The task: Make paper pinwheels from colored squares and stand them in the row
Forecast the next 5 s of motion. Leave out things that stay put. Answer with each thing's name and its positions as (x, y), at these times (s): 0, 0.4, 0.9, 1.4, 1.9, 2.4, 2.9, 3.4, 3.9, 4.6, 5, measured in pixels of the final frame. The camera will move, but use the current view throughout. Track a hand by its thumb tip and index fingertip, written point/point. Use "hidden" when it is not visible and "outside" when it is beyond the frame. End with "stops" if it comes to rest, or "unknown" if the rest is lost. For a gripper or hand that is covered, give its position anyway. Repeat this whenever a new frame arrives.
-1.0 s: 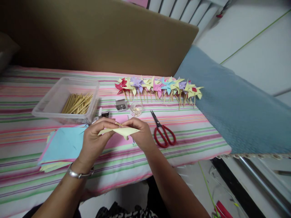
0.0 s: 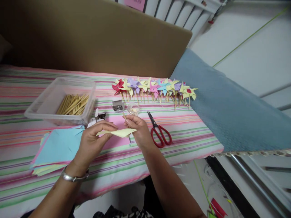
yellow paper pinwheel: (117, 132) (117, 132) (118, 132) (111, 129) (111, 129) (110, 128) (110, 128) (115, 131) stops
wooden stick: (128, 125) (133, 133) (137, 129) (141, 127) (140, 126) (133, 127) (131, 126) (131, 127) (131, 127) (115, 126) (115, 126)
left hand: (114, 131)/(116, 131) (115, 132)/(116, 132) (115, 133)/(117, 132) (112, 129)/(112, 128) (111, 129)/(111, 128) (111, 128)/(110, 128) (110, 129)/(110, 128) (114, 131)/(114, 130) (114, 132)/(115, 132) (111, 130)/(113, 130) (111, 130)/(113, 130)
right hand: (126, 120)/(124, 117) (128, 119)/(126, 115) (134, 116)/(134, 112) (145, 110)/(146, 108) (144, 111)/(147, 110) (138, 114)/(141, 113) (139, 113)/(141, 113) (134, 113)/(134, 113) (128, 118)/(127, 119) (116, 130)/(116, 129) (117, 128)/(116, 129)

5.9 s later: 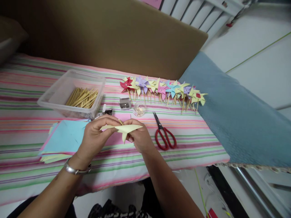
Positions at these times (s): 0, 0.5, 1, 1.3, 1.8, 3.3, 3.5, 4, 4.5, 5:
yellow paper pinwheel: (123, 128) (124, 128) (123, 127) (123, 128) (123, 128) (115, 125) (126, 127) stops
wooden stick: (122, 123) (122, 123) (121, 122) (121, 123) (120, 123) (137, 134) (135, 135) (124, 147) (109, 155) (107, 153)
left hand: (119, 127)/(120, 127) (119, 127)/(121, 127) (119, 126)/(120, 127) (120, 127)/(120, 127) (119, 128)/(118, 127) (112, 122)/(108, 113) (113, 119)/(111, 113) (124, 127)/(125, 130) (121, 132)/(121, 129) (121, 131)/(123, 124)
right hand: (124, 127)/(124, 127) (124, 126)/(124, 127) (124, 126)/(123, 127) (124, 126)/(123, 128) (124, 127)/(123, 128) (133, 119)/(135, 115) (129, 121)/(132, 117) (123, 132)/(126, 131) (159, 133)/(161, 130) (161, 137)/(166, 131)

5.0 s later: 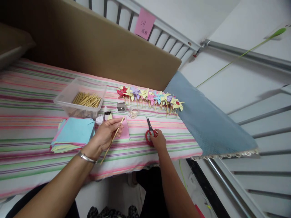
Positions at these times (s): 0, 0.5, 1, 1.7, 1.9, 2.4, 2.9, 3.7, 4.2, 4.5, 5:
wooden stick: (112, 140) (119, 128) (133, 116) (132, 113) (135, 111) (139, 107) (140, 106) (134, 106) (131, 113) (128, 118) (121, 129)
red-handled scissors: (151, 131) (147, 129) (147, 129) (145, 127) (146, 126) (145, 124) (145, 122) (142, 119) (142, 120) (141, 121) (148, 124)
left hand: (123, 124)/(124, 120) (129, 117)/(128, 115) (136, 116)/(134, 115) (134, 114)/(133, 114) (136, 113)/(135, 113) (139, 109)/(138, 109) (140, 109)/(139, 109) (135, 108)/(134, 109) (136, 108)/(134, 107) (134, 110)/(132, 109) (133, 112)/(129, 112)
right hand: (151, 134)/(154, 129) (142, 131)/(141, 123) (138, 127)/(137, 127) (136, 125)/(136, 127) (137, 123)/(136, 125) (137, 120)/(136, 120) (137, 120)/(136, 119) (136, 113)/(134, 119) (136, 114)/(135, 120) (136, 114)/(134, 122) (148, 124)/(148, 124)

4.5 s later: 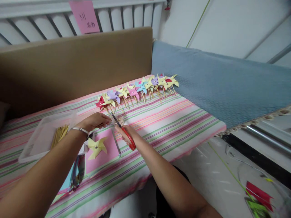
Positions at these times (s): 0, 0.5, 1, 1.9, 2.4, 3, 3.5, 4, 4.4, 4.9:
yellow paper pinwheel: (97, 147) (97, 147) (97, 147) (95, 147) (95, 147) (105, 156) (108, 155) (107, 157) (106, 158) (93, 153)
wooden stick: (99, 142) (86, 166) (115, 189) (116, 146) (120, 143) (129, 162) (130, 165) (131, 168) (132, 168) (128, 151)
red-handled scissors: (124, 131) (136, 129) (144, 135) stops
left hand: (112, 122)/(111, 122) (96, 136)/(96, 135) (100, 171)/(99, 170) unknown
right hand: (114, 128)/(118, 135) (135, 130)/(137, 129) (108, 167)/(106, 165) (111, 149)/(114, 155) (114, 146)/(116, 149) (108, 157)/(110, 156) (111, 154)/(111, 153) (109, 158)/(111, 157) (109, 157)/(112, 157) (117, 132)/(109, 142)

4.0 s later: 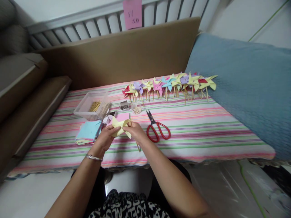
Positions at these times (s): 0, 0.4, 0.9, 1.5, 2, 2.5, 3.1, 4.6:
yellow paper pinwheel: (121, 127) (121, 127) (114, 120) (120, 118) stops
wooden stick: (137, 142) (137, 142) (137, 128) (116, 110) (117, 113) stops
left hand: (121, 127)/(122, 125) (122, 127)/(122, 125) (114, 121)/(113, 119) (112, 114)/(113, 114) (113, 113)/(114, 114) (115, 116)/(116, 114) (115, 116)/(115, 115) (114, 115)/(113, 115)
right hand: (123, 128)/(124, 128) (123, 127)/(125, 129) (133, 112)/(125, 118) (114, 111)/(115, 111) (118, 114)/(117, 114) stops

